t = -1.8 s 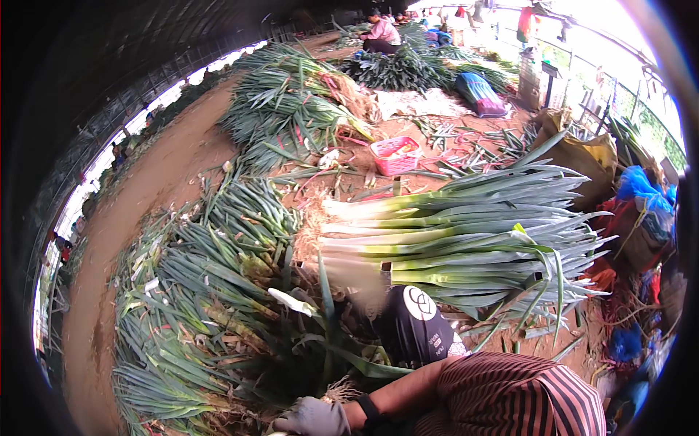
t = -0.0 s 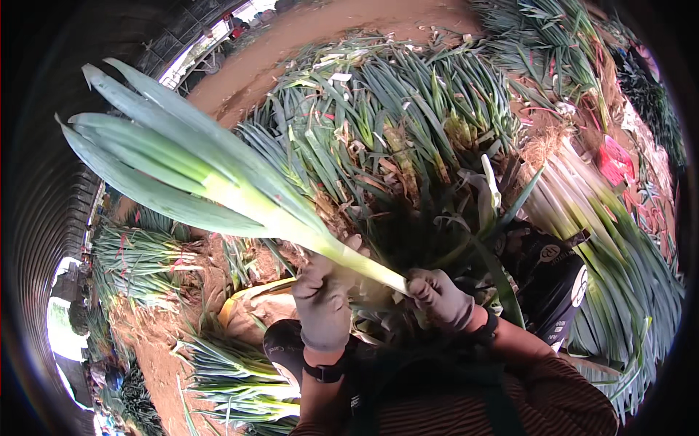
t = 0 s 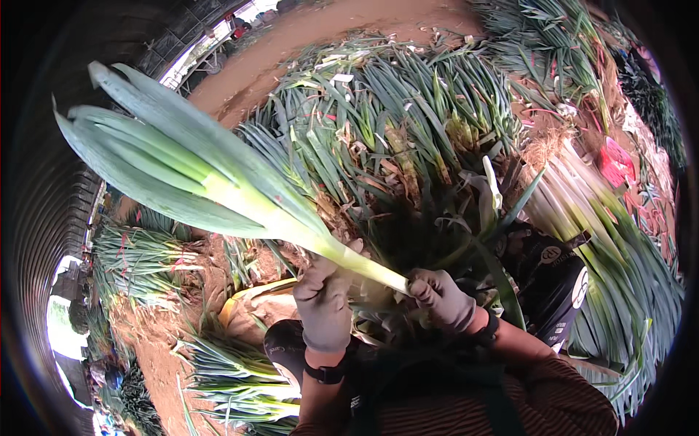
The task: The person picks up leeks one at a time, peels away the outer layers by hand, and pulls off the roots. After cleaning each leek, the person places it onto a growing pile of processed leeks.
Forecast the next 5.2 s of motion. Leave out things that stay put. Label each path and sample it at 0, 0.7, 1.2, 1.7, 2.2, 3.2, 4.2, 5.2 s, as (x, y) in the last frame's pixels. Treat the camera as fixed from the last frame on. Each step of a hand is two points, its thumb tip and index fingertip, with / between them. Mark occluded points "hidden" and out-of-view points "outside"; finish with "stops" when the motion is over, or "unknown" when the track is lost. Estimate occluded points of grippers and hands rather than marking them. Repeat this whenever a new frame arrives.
leek with long white stalk: (289, 226) (298, 229) (320, 213) (298, 240) (259, 277) (246, 288) (206, 321) (226, 318)
left hand: (349, 276)/(341, 245) (316, 250)/(312, 237) (388, 284)/(385, 284) (272, 261)/(287, 243) (263, 280)/(264, 254) (248, 287)/(249, 263) (214, 306)/(219, 298) (196, 311)/(196, 303)
right hand: (410, 291)/(409, 296) (405, 302)/(399, 290) (409, 277)/(413, 257) (399, 298)/(405, 263) (317, 283)/(318, 261) (351, 244)/(350, 250) (457, 345)/(465, 341) (292, 335)/(283, 332)

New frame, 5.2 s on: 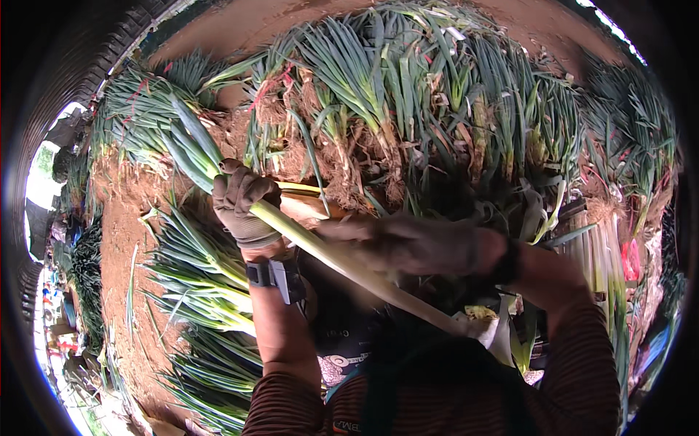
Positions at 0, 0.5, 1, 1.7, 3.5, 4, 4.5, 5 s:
leek with long white stalk: (249, 203) (253, 245) (274, 244) (252, 246) (292, 329) (277, 316) (223, 255) (278, 208)
left hand: (210, 180)/(218, 169) (220, 223)/(224, 216) (233, 207)/(249, 202) (203, 228)/(218, 237) (328, 344)/(315, 344) (271, 343)/(267, 333) (155, 248)/(184, 232) (270, 199)/(284, 208)
right hand: (365, 259)/(343, 250) (493, 318)/(487, 306) (443, 335)/(432, 300) (543, 307)/(546, 276) (415, 214)/(412, 214) (434, 233)/(435, 196) (461, 185)/(464, 188) (388, 136)/(395, 140)

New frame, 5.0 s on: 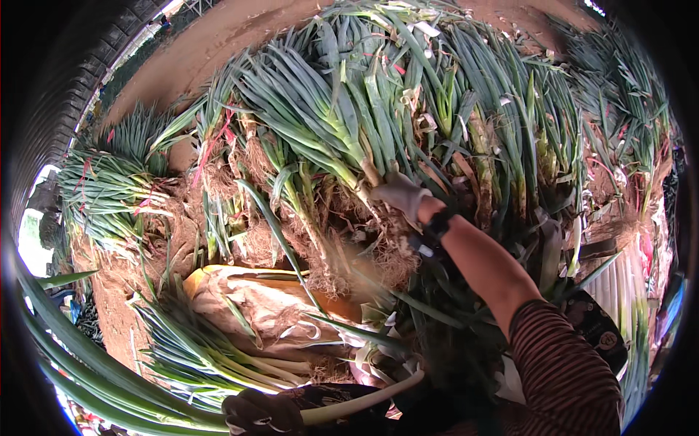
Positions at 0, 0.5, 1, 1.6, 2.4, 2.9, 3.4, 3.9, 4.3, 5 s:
leek with long white stalk: (257, 420) (261, 423) (335, 383) outside (297, 422) (389, 340) (369, 333) (355, 346) (370, 358) (370, 365)
leek with long white stalk: (358, 155) (400, 188) (342, 332) (304, 394) (426, 344) (425, 333) (408, 337) (397, 340) (418, 371) (421, 379)
left hand: (242, 408)/(264, 416) (271, 405)/(290, 376) (370, 366)/(363, 365) (307, 429)/(291, 409) (324, 406)/(343, 395) (423, 333)/(422, 318) (414, 332)/(406, 314) (397, 341)/(396, 337) (399, 371)/(413, 371) (404, 380)/(420, 366)
right hand: (376, 194)/(385, 194) (453, 341)/(450, 304) (408, 381)/(409, 359) (444, 420)/(417, 397) (532, 406)/(492, 393) (471, 369)/(464, 357) (436, 364)/(437, 349) (525, 375)/(528, 361) (458, 403)/(446, 387) (476, 406)/(478, 393)

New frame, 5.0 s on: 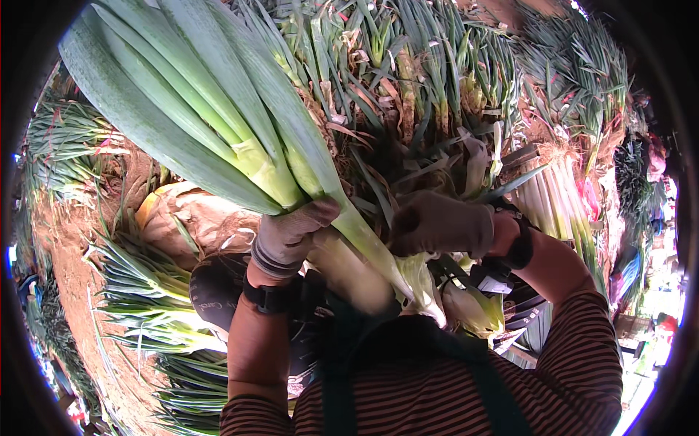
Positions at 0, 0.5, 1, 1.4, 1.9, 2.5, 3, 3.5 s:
leek with long white stalk: (286, 194) (297, 187) (236, 100) (173, 160) (117, 207) (179, 343) (190, 337) (193, 340)
leek with long white stalk: (333, 207) (344, 200) (243, 104) (184, 160) (129, 197) (183, 361) (201, 362) (212, 356)
left hand: (320, 218)/(331, 195) (333, 204)/(333, 195) (241, 68)/(248, 69) (161, 135)/(163, 140) (93, 196)/(102, 179) (186, 369)/(161, 344) (205, 376)/(179, 370) (193, 386)/(181, 380)
right hand: (397, 252)/(400, 247) (437, 242)/(434, 227) (309, 220)/(303, 237) (440, 314)/(443, 315) (403, 212)/(410, 196) (228, 240)/(224, 211) (284, 264)/(271, 254) (407, 145)/(404, 153)

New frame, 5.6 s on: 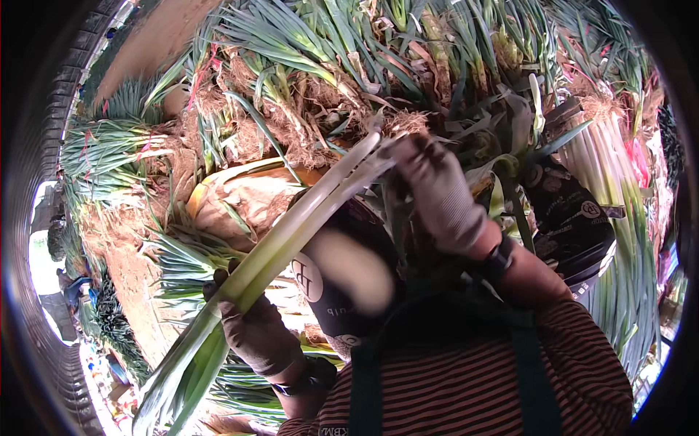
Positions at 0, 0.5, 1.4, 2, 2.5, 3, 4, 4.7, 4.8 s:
leek with long white stalk: (232, 286) (229, 280) (222, 284) (476, 19) (379, 43) hidden (647, 262) (607, 238) (607, 239)
leek with long white stalk: (246, 296) (242, 291) (234, 293) (484, 36) (346, 97) hidden (643, 269) (601, 244) (601, 245)
left hand: (220, 299)/(210, 275) (207, 304)/(204, 277) (208, 298)/(208, 273) (293, 115)/(295, 70) unknown
right hand: (399, 149)/(387, 159) (505, 109)/(508, 101) (443, 153)/(453, 148) (474, 8)/outside (327, 190)/(324, 121) unknown

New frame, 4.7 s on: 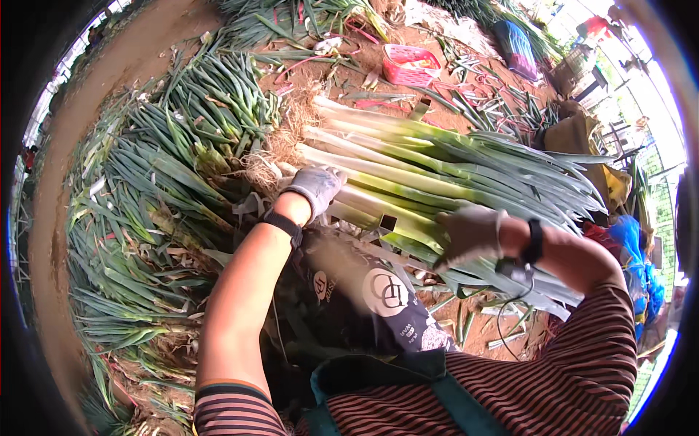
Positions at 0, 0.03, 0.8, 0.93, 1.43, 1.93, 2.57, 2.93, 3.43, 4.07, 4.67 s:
leek with bent green leaves: (158, 329) (158, 329) (158, 329) (158, 329) (158, 329) (158, 329) (158, 329) (158, 329) (149, 335) (164, 388) (153, 415)
left hand: (324, 189)/(333, 179) (324, 191)/(334, 179) (317, 193)/(327, 180) (314, 193)/(323, 182) (316, 197)/(323, 172) (178, 343)/(177, 341) (200, 412)/(195, 405) (203, 398)/(198, 390) (183, 399)/(185, 392) (190, 398)/(187, 389) (174, 422)/(166, 403)
right hand: (436, 271)/(448, 242) (438, 269)/(449, 239) (515, 279)/(527, 228) (542, 287)/(558, 260) (566, 298)/(577, 273) (281, 305)/(284, 286) (220, 302)/(228, 293) (201, 320)/(201, 311) (190, 338)/(188, 331) (257, 390)/(254, 368) (266, 418)/(274, 418)

